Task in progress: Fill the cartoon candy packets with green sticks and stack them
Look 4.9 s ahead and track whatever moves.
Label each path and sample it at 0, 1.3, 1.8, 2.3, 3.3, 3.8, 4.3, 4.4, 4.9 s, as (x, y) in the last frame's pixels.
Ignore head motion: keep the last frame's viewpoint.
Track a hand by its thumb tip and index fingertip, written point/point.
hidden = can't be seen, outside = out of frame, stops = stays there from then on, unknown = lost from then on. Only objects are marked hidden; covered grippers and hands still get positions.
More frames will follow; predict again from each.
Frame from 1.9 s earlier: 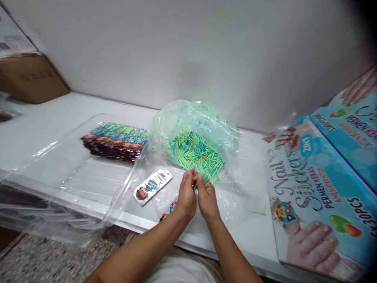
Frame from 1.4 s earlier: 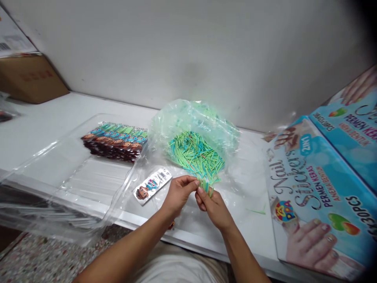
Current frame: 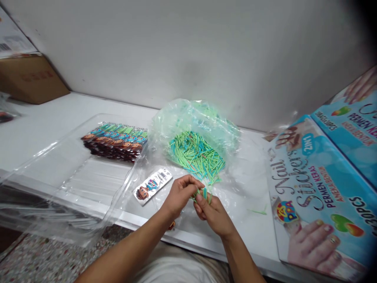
cartoon candy packet: (174, 218) (177, 209) (171, 201) (183, 206) (179, 199) (185, 203) (175, 197) (172, 196) (178, 199)
bunch of green sticks: (203, 195) (204, 187) (203, 187) (203, 183) (198, 197) (194, 200) (173, 183) (169, 179) (176, 190)
left hand: (200, 188)/(203, 188) (181, 196)/(179, 190) (176, 188)/(175, 192) (192, 194)/(184, 193) (187, 197)/(188, 199) (191, 203)/(191, 209) unknown
right hand: (198, 194)/(200, 211) (204, 190)/(206, 191) (206, 191)/(207, 192) (203, 187)/(204, 194) (199, 204)/(207, 210) (191, 208)/(190, 188) (171, 199)/(169, 175) (181, 187)/(183, 169) (178, 196)/(178, 193)

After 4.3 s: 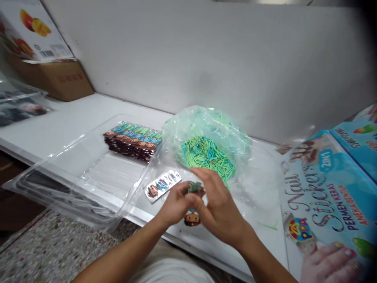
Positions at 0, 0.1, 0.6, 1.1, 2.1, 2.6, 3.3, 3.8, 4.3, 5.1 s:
cartoon candy packet: (188, 197) (186, 195) (192, 199) (195, 196) (174, 177) (152, 138) (151, 145) (152, 142) stops
bunch of green sticks: (187, 183) (184, 179) (190, 190) (196, 186) (174, 165) hidden hidden hidden hidden hidden
cartoon candy packet: (163, 185) (163, 185) (163, 185) (163, 185) (163, 185) (163, 185) (163, 185) (163, 185) (167, 182) (178, 198)
right hand: (188, 196)/(187, 174) (197, 187)/(199, 170) (191, 196)/(190, 193) (194, 197)/(194, 194) (196, 190)/(193, 187) (205, 188)/(202, 189) (191, 186)/(189, 188) (176, 178)/(182, 179) (187, 176)/(183, 178) (202, 173)/(205, 172)

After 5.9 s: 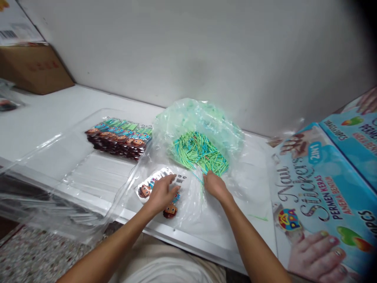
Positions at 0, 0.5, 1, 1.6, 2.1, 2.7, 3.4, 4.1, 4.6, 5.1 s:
cartoon candy packet: (174, 197) (176, 204) stops
bunch of green sticks: (205, 171) (206, 177) (203, 187) (204, 185) (205, 183) (205, 191) (210, 194) (208, 197) stops
left hand: (177, 186)/(176, 177) (173, 190)/(174, 185) (171, 189)/(171, 182) (214, 175)/(221, 177) (201, 172)/(209, 174) (182, 172)/(192, 171) (205, 191)/(203, 193) (203, 192)/(204, 192) (207, 195)/(207, 194) (209, 195)/(210, 193)
right hand: (204, 176)/(206, 178) (207, 184)/(207, 187) (205, 192)/(207, 195) (203, 197)/(199, 198) (203, 188)/(202, 182) (208, 183)/(200, 189) (205, 197)/(203, 208) (204, 198)/(198, 204) (202, 200)/(198, 207) (202, 201)/(201, 211)

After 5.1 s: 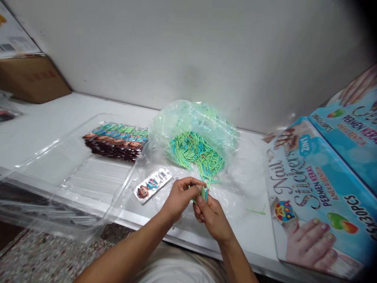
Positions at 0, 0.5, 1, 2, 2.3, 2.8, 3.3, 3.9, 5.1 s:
left hand: (203, 189)/(204, 188) (202, 191)/(207, 189) (201, 190)/(207, 188) (199, 188)/(200, 186) (201, 186)/(200, 187) (202, 189)/(202, 190) (202, 190)/(204, 192) (205, 196)/(208, 196) (204, 198)/(212, 195)

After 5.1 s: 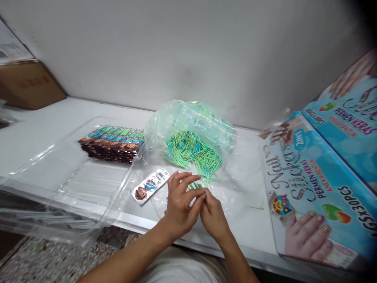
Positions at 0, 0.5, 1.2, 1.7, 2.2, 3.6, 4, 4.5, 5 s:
cartoon candy packet: (167, 203) (167, 203) (167, 203) (167, 209) (170, 190) (172, 202) (153, 196) (163, 194) (172, 193)
bunch of green sticks: (196, 188) (217, 188) (188, 188) (184, 185) (192, 184) (176, 185) (154, 180) (168, 187) (176, 190)
single blue stick: hidden hidden hidden hidden hidden hidden (190, 181) (190, 171) (179, 180)
left hand: (200, 196)/(208, 193) (201, 178)/(200, 182) (167, 188)/(166, 189) (175, 189)/(178, 187) (180, 190)/(178, 194) (186, 190)/(186, 188) (168, 181)/(165, 181) (179, 190)/(175, 190) (187, 194)/(186, 194)
right hand: (200, 196)/(197, 199) (218, 193)/(218, 201) (187, 189)/(190, 194) (181, 188)/(181, 194) (190, 191)/(192, 195) (190, 177)/(186, 160) (197, 179)/(194, 180) (190, 176)/(185, 170) (183, 177)/(182, 170)

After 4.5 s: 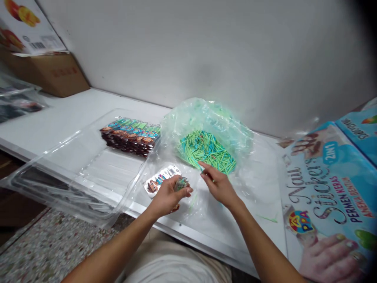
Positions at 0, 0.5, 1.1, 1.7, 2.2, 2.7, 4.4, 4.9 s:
cartoon candy packet: (180, 190) (189, 191) (188, 195) (184, 196) (187, 195) (191, 190) (145, 137) (145, 136)
bunch of green sticks: (181, 184) (190, 189) (190, 187) (183, 188) (187, 188) (190, 182) hidden hidden
single blue stick: (204, 171) (196, 179) hidden hidden hidden hidden hidden hidden
left hand: (193, 189)/(188, 188) (202, 194)/(200, 194) (201, 192)/(200, 193) (186, 171)/(194, 169) (183, 175)/(188, 173) (185, 172)/(189, 170) (149, 131)/(149, 128) (150, 122)/(150, 120)
right hand: (203, 176)/(198, 169) (201, 177)/(201, 169) (201, 188)/(193, 177) (189, 195)/(182, 196) (193, 191)/(185, 191) (196, 187)/(188, 184) (195, 189)/(192, 191) (188, 179)/(186, 182)

